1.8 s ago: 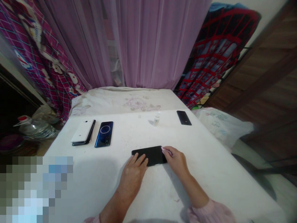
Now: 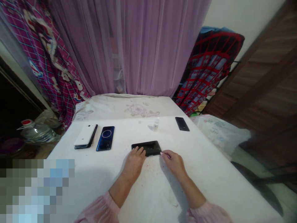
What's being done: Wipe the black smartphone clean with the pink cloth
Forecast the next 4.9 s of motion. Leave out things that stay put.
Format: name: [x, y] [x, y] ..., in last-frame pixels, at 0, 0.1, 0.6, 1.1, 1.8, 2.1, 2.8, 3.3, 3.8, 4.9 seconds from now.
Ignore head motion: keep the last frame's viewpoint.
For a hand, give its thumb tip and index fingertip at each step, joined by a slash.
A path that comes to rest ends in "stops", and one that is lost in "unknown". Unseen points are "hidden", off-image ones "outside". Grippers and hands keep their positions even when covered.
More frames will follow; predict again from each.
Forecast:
pink cloth: [164, 154] [164, 154] [162, 147] [159, 141] [156, 142] [144, 142] [134, 141] [151, 141] [144, 141] [139, 140]
right hand: [163, 154]/[160, 155] [163, 153]/[161, 154] [161, 146]/[158, 146] [157, 142]/[155, 142] [155, 143]/[152, 144] [145, 142]/[141, 144] [135, 142]/[133, 144] [151, 143]/[149, 145] [143, 143]/[142, 145] [138, 142]/[137, 143]

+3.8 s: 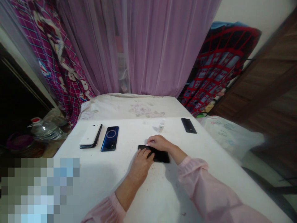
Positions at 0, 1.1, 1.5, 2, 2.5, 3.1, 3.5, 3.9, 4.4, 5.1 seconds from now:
black smartphone: [154, 154] [153, 155] [154, 156] [154, 157] [149, 161] [150, 161] stops
pink cloth: [149, 142] [144, 141] [162, 147] [162, 147] [162, 148] [154, 141] [148, 141] [149, 141] [157, 142] [159, 143]
left hand: [152, 160]/[154, 154] [145, 159]/[147, 157] [145, 159]/[148, 156] [145, 159]/[148, 156] [149, 157]/[148, 153] [153, 168]/[150, 156] [155, 169]/[150, 156] [156, 170]/[151, 156] [156, 170]/[151, 156] [156, 170]/[153, 156]
right hand: [148, 145]/[147, 146] [143, 143]/[142, 144] [160, 149]/[159, 150] [142, 143]/[139, 144] [161, 148]/[158, 149] [152, 143]/[150, 143] [148, 142]/[145, 143] [149, 142]/[147, 143] [155, 144]/[153, 145] [157, 144]/[155, 145]

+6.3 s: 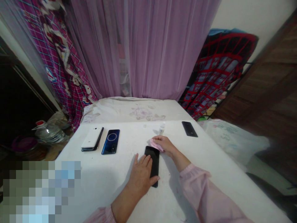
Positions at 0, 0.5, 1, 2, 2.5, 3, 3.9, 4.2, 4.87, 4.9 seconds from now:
black smartphone: [152, 165] [150, 161] [145, 158] [146, 159] [147, 160] [147, 161] stops
pink cloth: [156, 145] [168, 148] [171, 152] [162, 156] [143, 147] [147, 147] [148, 151] [165, 158] [147, 152] [149, 151]
left hand: [159, 175]/[154, 160] [151, 174]/[152, 157] [144, 166]/[149, 160] [147, 167]/[148, 160] [148, 167]/[149, 160] [148, 168]/[149, 160] [149, 169]/[149, 161] stops
right hand: [151, 140]/[150, 141] [166, 145]/[164, 141] [169, 148]/[168, 147] [158, 152]/[157, 154] [141, 148]/[140, 150] [144, 150]/[143, 152] [142, 150]/[141, 151] [157, 154]/[156, 157] [141, 149]/[139, 150] [143, 150]/[141, 151]

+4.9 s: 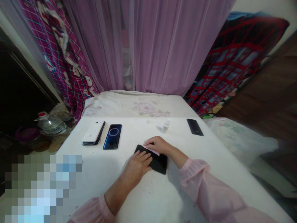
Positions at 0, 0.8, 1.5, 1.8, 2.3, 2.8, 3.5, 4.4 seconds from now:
pink cloth: [152, 149] [142, 147] [157, 152] [146, 148] [178, 164] [178, 161] [156, 141] [152, 142]
left hand: [152, 167]/[153, 159] [153, 168]/[153, 159] [153, 168]/[153, 159] [153, 168]/[153, 159] [153, 169]/[154, 159] [163, 171]/[155, 151] [160, 171]/[153, 154] [159, 168]/[155, 154]
right hand: [146, 147]/[143, 148] [138, 144]/[136, 144] [151, 149]/[149, 149] [142, 145]/[140, 145] [172, 158]/[171, 160] [172, 155]/[170, 155] [153, 140]/[151, 140] [150, 142]/[148, 143]

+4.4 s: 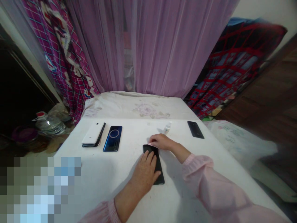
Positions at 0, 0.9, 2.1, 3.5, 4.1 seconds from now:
black smartphone: [154, 164] [155, 164] [155, 167] [159, 167] [159, 167]
pink cloth: [153, 144] [155, 144] [181, 155] [164, 155] [165, 161]
left hand: [161, 171]/[156, 156] [161, 172]/[157, 157] [146, 163]/[159, 153] [155, 185]/[154, 169] [160, 186]/[157, 166]
right hand: [151, 144]/[149, 145] [154, 144]/[152, 145] [178, 148]/[175, 145] [164, 154]/[160, 151] [167, 163]/[161, 160]

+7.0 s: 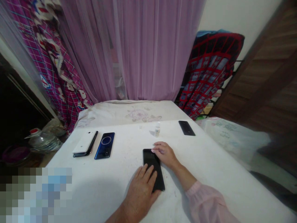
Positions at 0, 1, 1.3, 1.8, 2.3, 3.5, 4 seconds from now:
pink cloth: [155, 151] [154, 153] [154, 150] [155, 154] [157, 157] [158, 150] [157, 156]
right hand: [154, 150]/[152, 151] [153, 152]/[151, 154] [152, 149]/[150, 150] [154, 153]/[152, 155] [156, 158]/[155, 159] [155, 149]/[154, 150] [156, 154]/[155, 157]

